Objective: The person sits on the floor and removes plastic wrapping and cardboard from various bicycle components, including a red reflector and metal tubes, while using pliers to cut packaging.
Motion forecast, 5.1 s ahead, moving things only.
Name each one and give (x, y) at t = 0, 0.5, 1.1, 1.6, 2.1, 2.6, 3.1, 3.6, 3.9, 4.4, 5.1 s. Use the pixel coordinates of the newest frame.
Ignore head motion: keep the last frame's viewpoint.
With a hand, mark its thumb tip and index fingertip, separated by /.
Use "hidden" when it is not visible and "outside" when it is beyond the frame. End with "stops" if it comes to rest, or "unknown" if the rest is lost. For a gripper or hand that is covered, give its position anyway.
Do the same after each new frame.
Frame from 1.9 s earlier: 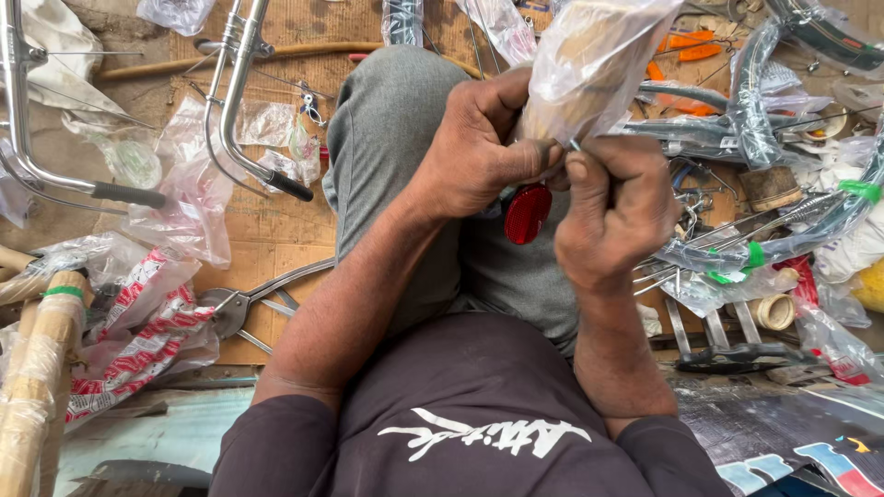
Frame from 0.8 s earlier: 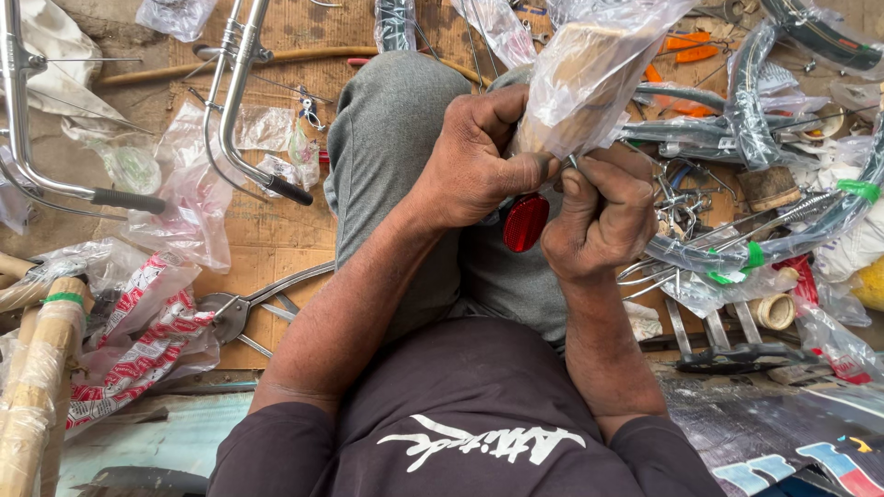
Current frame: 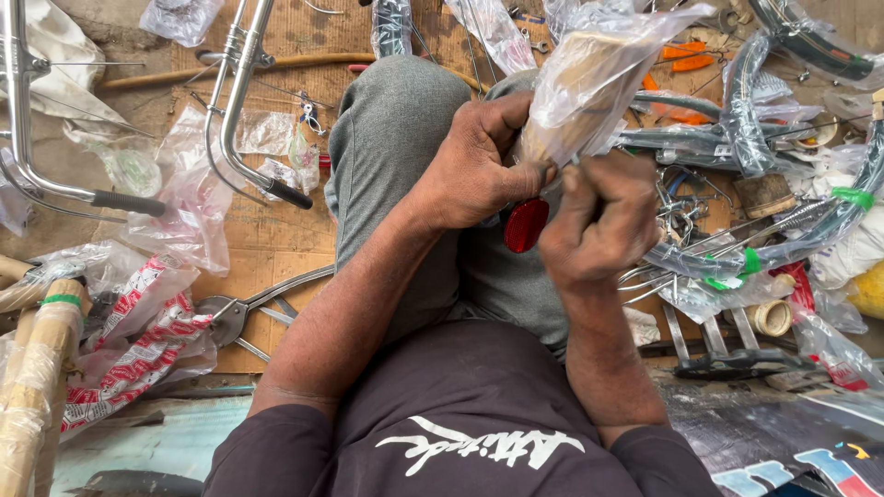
white-tipped bicycle mudguard with red reflector: (525, 217) (520, 214) (520, 209) (523, 211) (519, 215) (483, 220) (488, 220) (502, 155) (503, 209) stops
clear plastic mudguard sleeve: (591, 83) (589, 77) (584, 77) (587, 77) (575, 88) (551, 77) (567, 123) (522, 179) (496, 211) (500, 260) (500, 260)
brown corrugated cardboard wrap: (577, 97) (576, 87) (577, 81) (580, 84) (567, 94) (515, 122) (513, 84) (507, 82) (513, 104) (498, 112) (447, 121)
small silver bolt: (573, 160) (585, 137) (600, 113) (603, 111) (593, 120) hidden hidden hidden hidden hidden hidden
dark rubber band: hidden hidden hidden hidden hidden (541, 104) (541, 104) (541, 104) (541, 104) (549, 123) hidden
left hand: (537, 169)/(568, 114) (544, 166)/(566, 113) (567, 134)/(585, 85) (571, 137)/(586, 94) (565, 145)/(575, 100) (515, 91)/(517, 33) (517, 153)/(510, 137) (507, 261)/(500, 231) (481, 282)/(463, 270) (466, 146)/(506, 112) (377, 24)/outside
right hand: (565, 166)/(583, 166) (586, 147)/(603, 146) (607, 123)/(615, 127) (606, 119)/(621, 123) (614, 121)/(618, 126) (502, 134)/(493, 114) (501, 129)/(494, 126) (517, 126)/(515, 115) (559, 206)/(561, 200) (552, 177)/(550, 171) (497, 122)/(487, 113)

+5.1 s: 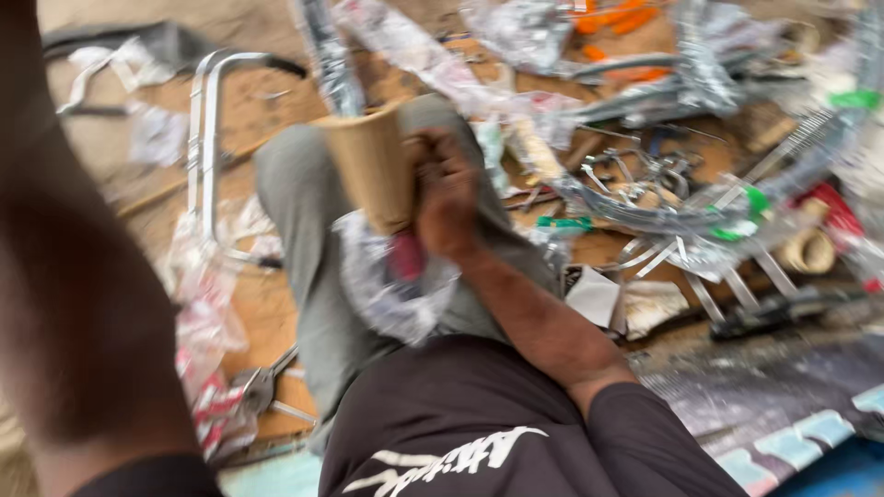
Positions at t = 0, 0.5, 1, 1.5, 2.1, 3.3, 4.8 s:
white-tipped bicycle mudguard with red reflector: (405, 244) (413, 248) (408, 251) (396, 254) (395, 254) (411, 251) (408, 199)
brown corrugated cardboard wrap: (376, 166) (409, 164) (399, 166) (381, 167) (388, 157) (420, 168) (6, 171)
small silver bolt: hidden hidden hidden (422, 199) (431, 192) (461, 218) hidden
left hand: (258, 117)/(244, 99) (386, 179)/(412, 195) (326, 150)/(393, 166) (308, 165)/(360, 127) (396, 198)/(387, 149) (387, 224)/(367, 163) outside
right hand: (411, 155)/(401, 150) (470, 128)/(462, 130) (445, 218)/(442, 213) (429, 220)/(428, 215) (442, 191)/(442, 190) (480, 214)/(469, 211) (442, 158)/(438, 153)

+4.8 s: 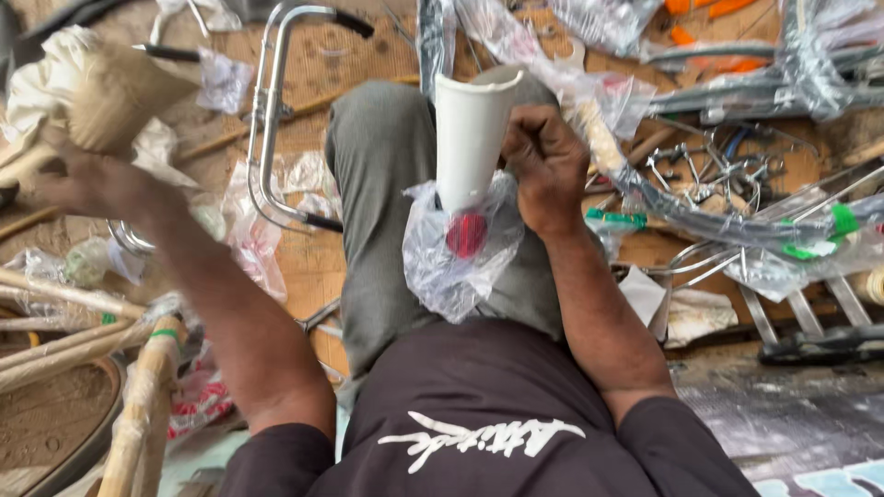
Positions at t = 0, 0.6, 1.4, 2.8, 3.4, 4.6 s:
clear plastic mudguard sleeve: (459, 260) (459, 260) (467, 268) (456, 258) (447, 226) (451, 151)
brown corrugated cardboard wrap: (117, 99) (291, 181) stops
left hand: (97, 129)/(65, 137) (427, 202)/(424, 149) (443, 217)/(454, 154) (444, 194)/(450, 129) (418, 127)/(411, 104) (405, 42)/(403, 40)
right hand: (509, 136)/(506, 131) (480, 224)/(495, 213) (479, 203)/(495, 145) (473, 189)/(507, 138) (502, 220)/(516, 198) (522, 143)/(530, 110)

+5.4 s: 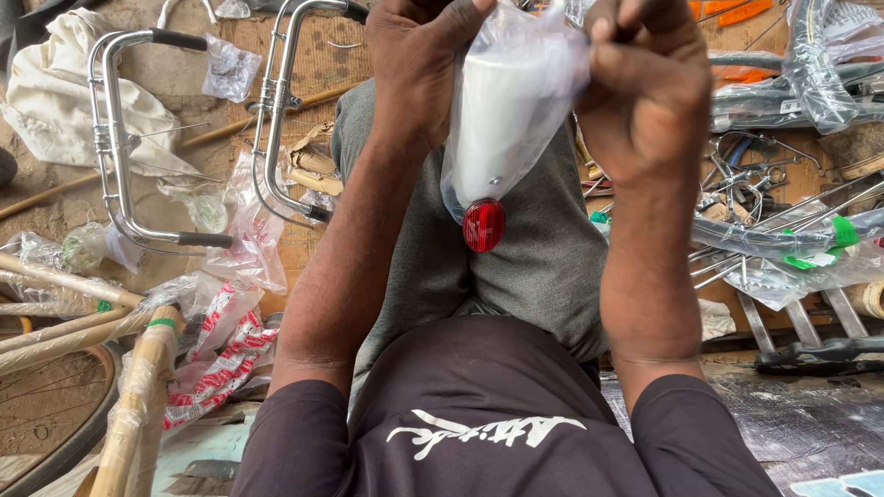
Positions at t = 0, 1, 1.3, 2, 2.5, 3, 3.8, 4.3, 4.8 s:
white-tipped bicycle mudguard with red reflector: (493, 152) (466, 155) (582, 149) (412, 134) (254, 194) (247, 180) (258, 167) stops
clear plastic mudguard sleeve: (508, 97) (452, 104) (573, 92) (273, 191) (176, 272) (172, 267) (188, 260) (179, 255) (183, 253)
black wire mudguard stay: hidden hidden hidden hidden (425, 114) (425, 114) (425, 114) (480, 132) (437, 112)
left hand: (477, 3)/(480, 1) (470, 220)/(442, 165) (568, 221)/(577, 185) (391, 152)/(385, 139) (265, 211)/(243, 177) (248, 203)/(234, 170) (291, 218)/(309, 174) (272, 210)/(303, 173) (315, 167)/(314, 175)
right hand: (594, 71)/(607, 41) (469, 176)/(486, 119) (614, 141)/(629, 92) (546, 104)/(532, 88) (397, 159)/(388, 167) (397, 142)/(389, 131) (348, 191)/(325, 165) (461, 126)/(464, 120) (546, 62)/(544, 57)

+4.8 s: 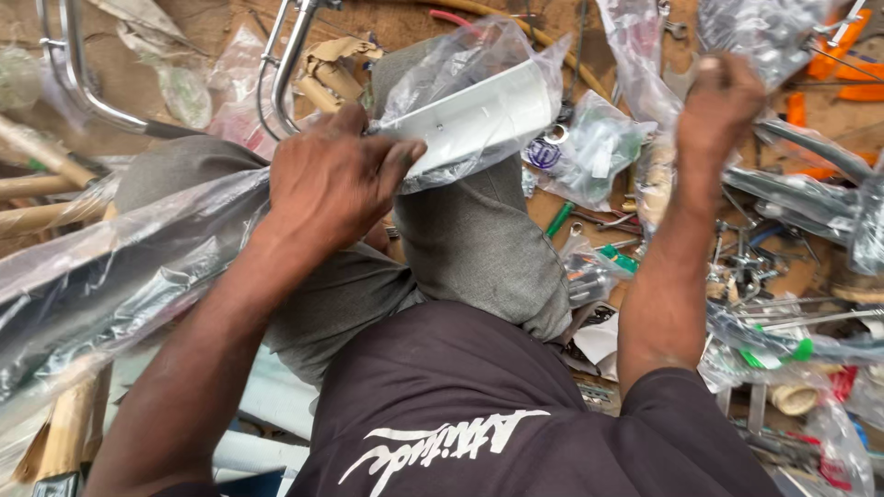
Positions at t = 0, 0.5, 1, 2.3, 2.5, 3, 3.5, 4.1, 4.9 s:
white-tipped bicycle mudguard with red reflector: (366, 159) (312, 191) (302, 199) (348, 179) (341, 188) (320, 190) (325, 185) (332, 177) (319, 205)
clear plastic mudguard sleeve: (221, 228) (219, 227) (220, 239) (255, 221) (249, 223) (229, 236) (234, 222) (241, 218) (240, 245)
black wire mudguard stay: (563, 94) (554, 98) (425, 165) (482, 169) (491, 162) (489, 143) (472, 151) (472, 120) (423, 140)
left hand: (420, 158)/(405, 152) (424, 160)/(410, 149) (423, 155)/(407, 143) (461, 166)/(425, 104) (464, 161)/(440, 144) (478, 124)/(465, 57) (474, 89)/(469, 80) (452, 82)/(448, 90) (403, 130)/(380, 135)
right hand: (705, 73)/(705, 65) (606, 64)/(599, 66) (504, 113)/(505, 98) (484, 192)/(498, 191) (560, 131)/(571, 128) (484, 65)/(472, 43) (444, 76)/(445, 39) (571, 137)/(565, 129) (560, 92)/(561, 81)

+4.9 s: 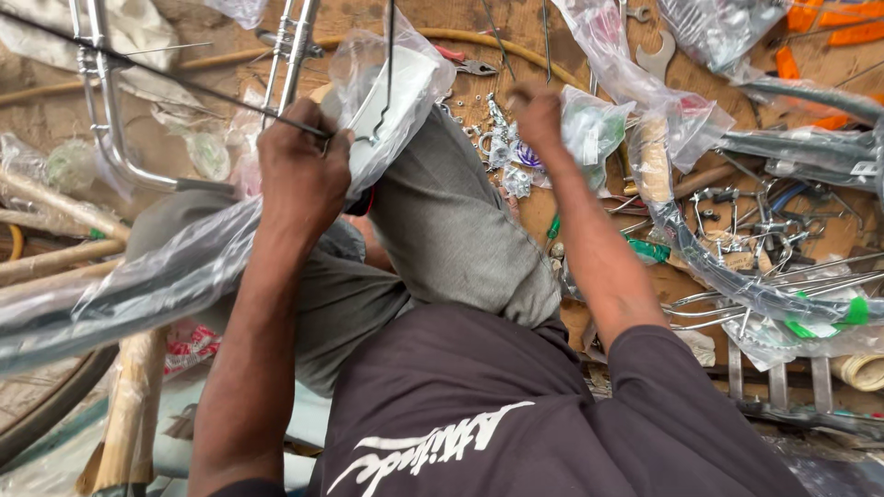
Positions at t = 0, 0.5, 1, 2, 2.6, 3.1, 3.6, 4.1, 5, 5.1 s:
white-tipped bicycle mudguard with red reflector: (283, 207) (294, 199) (304, 200) (271, 221) (274, 227) (271, 223) (272, 222) (280, 218) (274, 222) (274, 224)
clear plastic mudguard sleeve: (214, 248) (222, 242) (224, 258) (200, 299) (209, 305) (203, 304) (206, 289) (207, 280) (212, 283) (212, 285)
black wire mudguard stay: (367, 138) (386, 135) (384, 135) (360, 134) (354, 130) (357, 127) (359, 124) (361, 123) (351, 119) (349, 115)
left hand: (349, 132)/(328, 138) (362, 133)/(349, 135) (360, 135)/(345, 142) (351, 128)/(332, 131) (346, 123)/(327, 114) (346, 123)/(335, 119) (351, 120)/(336, 99) (347, 117)/(338, 106) (344, 115)/(331, 100) (345, 115)/(331, 99)
right hand: (511, 95)/(509, 85) (454, 113)/(455, 102) (484, 103)/(486, 93) (508, 98)/(510, 95) (363, 131)/(367, 128) (383, 132)/(360, 128) (375, 124)/(355, 120) (363, 133)/(359, 126) (359, 124)/(364, 117) (363, 119)/(372, 117)

